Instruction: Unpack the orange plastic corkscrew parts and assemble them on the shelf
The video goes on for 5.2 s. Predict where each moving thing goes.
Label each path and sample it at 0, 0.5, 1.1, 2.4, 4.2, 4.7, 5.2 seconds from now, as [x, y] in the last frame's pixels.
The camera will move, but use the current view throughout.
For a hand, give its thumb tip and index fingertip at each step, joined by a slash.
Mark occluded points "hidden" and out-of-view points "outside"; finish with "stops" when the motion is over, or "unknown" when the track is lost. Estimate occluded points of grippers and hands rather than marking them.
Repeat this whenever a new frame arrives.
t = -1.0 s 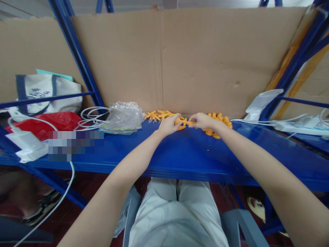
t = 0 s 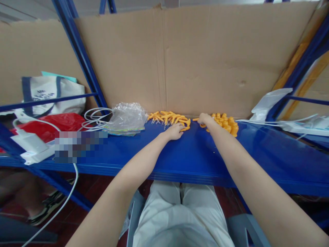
orange plastic sleeve: hidden hidden hidden hidden hidden [211, 112] [198, 120]

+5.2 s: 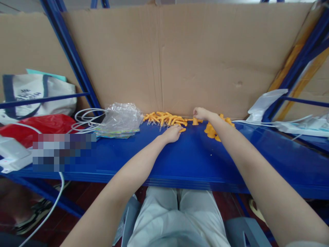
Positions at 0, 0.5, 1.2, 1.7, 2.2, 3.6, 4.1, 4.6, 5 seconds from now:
orange corkscrew with sleeve: [192, 120] [190, 120] [198, 112] [204, 114] stops
orange plastic sleeve: [195, 121] [195, 124] [195, 124] [195, 124] [195, 124] [199, 125] [198, 128] [195, 126] [191, 126]
left hand: [180, 133]/[184, 130] [179, 133]/[184, 131] [179, 134]/[184, 131] [179, 133]/[184, 130] [179, 134]/[184, 130] [181, 133]/[179, 134] [178, 132]/[178, 134] [179, 127]/[181, 127] [179, 125]/[179, 126]
right hand: [195, 116]/[193, 116] [186, 120]/[188, 123] [193, 108]/[192, 110] [201, 111]/[200, 111] [199, 114]/[199, 112] [199, 129]/[197, 125] [200, 130]/[196, 129] [193, 129]/[188, 126] [191, 130]/[187, 122]

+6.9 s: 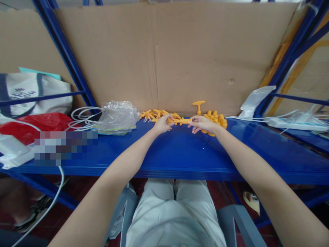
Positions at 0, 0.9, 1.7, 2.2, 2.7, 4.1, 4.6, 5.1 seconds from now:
orange T-handle corkscrew: [173, 121] [173, 121] [174, 118] [199, 103] stops
orange plastic sleeve: [186, 121] [186, 121] [182, 120] [197, 113] stops
orange T-handle corkscrew: hidden hidden hidden hidden hidden [169, 122] [171, 122] [176, 131]
left hand: [173, 123]/[173, 120] [174, 123]/[174, 120] [172, 121]/[173, 113] [172, 123]/[175, 115] [173, 124]/[177, 119] [164, 124]/[167, 122] [169, 123]/[171, 124] [174, 128]/[179, 128]
right hand: [185, 120]/[188, 123] [186, 119]/[188, 124] [181, 119]/[181, 119] [193, 111]/[193, 109] [195, 113]/[197, 109] unknown

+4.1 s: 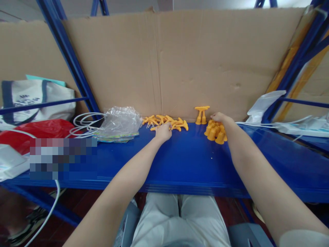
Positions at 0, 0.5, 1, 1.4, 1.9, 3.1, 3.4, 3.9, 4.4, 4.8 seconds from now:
orange T-handle corkscrew: [173, 128] [175, 128] [181, 138] [180, 135] [181, 130] [182, 127] stops
orange plastic sleeve: hidden hidden [219, 96] [202, 109] [201, 128] [196, 128] stops
left hand: [168, 130]/[171, 128] [173, 129]/[175, 130] [178, 134]/[184, 134] [175, 135]/[179, 135] [177, 131]/[178, 129] [179, 129]/[180, 126] stops

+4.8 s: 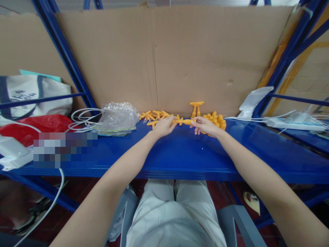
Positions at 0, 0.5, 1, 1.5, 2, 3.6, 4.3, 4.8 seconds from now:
orange T-handle corkscrew: [177, 121] [177, 122] [178, 122] [178, 108] hidden [186, 105] stops
orange plastic sleeve: [189, 122] [190, 123] [190, 123] [189, 114] hidden [185, 115] stops
left hand: [174, 123]/[176, 121] [175, 124]/[177, 122] [174, 123]/[176, 121] [172, 119]/[172, 109] [172, 124]/[175, 121] [174, 127]/[177, 129] [166, 128]/[170, 126] [165, 121]/[168, 122]
right hand: [188, 120]/[190, 123] [191, 112]/[193, 128] [187, 117]/[188, 121] [184, 115]/[185, 115] unknown

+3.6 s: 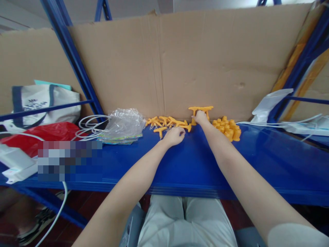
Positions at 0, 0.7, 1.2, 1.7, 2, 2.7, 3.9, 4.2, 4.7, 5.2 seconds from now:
orange T-handle corkscrew: hidden [177, 130] [178, 129] [177, 129] [174, 136] [177, 144] [183, 136] [182, 135] stops
orange plastic sleeve: hidden hidden hidden [211, 124] [211, 125] [198, 137] [193, 134] [194, 134] [197, 132] [198, 132]
left hand: [182, 134]/[185, 136] [174, 134]/[177, 132] [173, 127]/[176, 128] [172, 123]/[174, 125] [176, 120]/[175, 125] [185, 136]/[181, 140] [187, 137]/[187, 139] [188, 137]/[183, 133] [181, 133]/[183, 133] [182, 134]/[183, 131]
right hand: [192, 117]/[195, 114] [215, 120]/[213, 120] [211, 122]/[213, 123] [205, 122]/[211, 122] [207, 122]/[211, 121] [196, 134]/[199, 134] [193, 135]/[186, 132] [193, 136]/[188, 133] [195, 134]/[190, 130] [194, 134]/[189, 130]

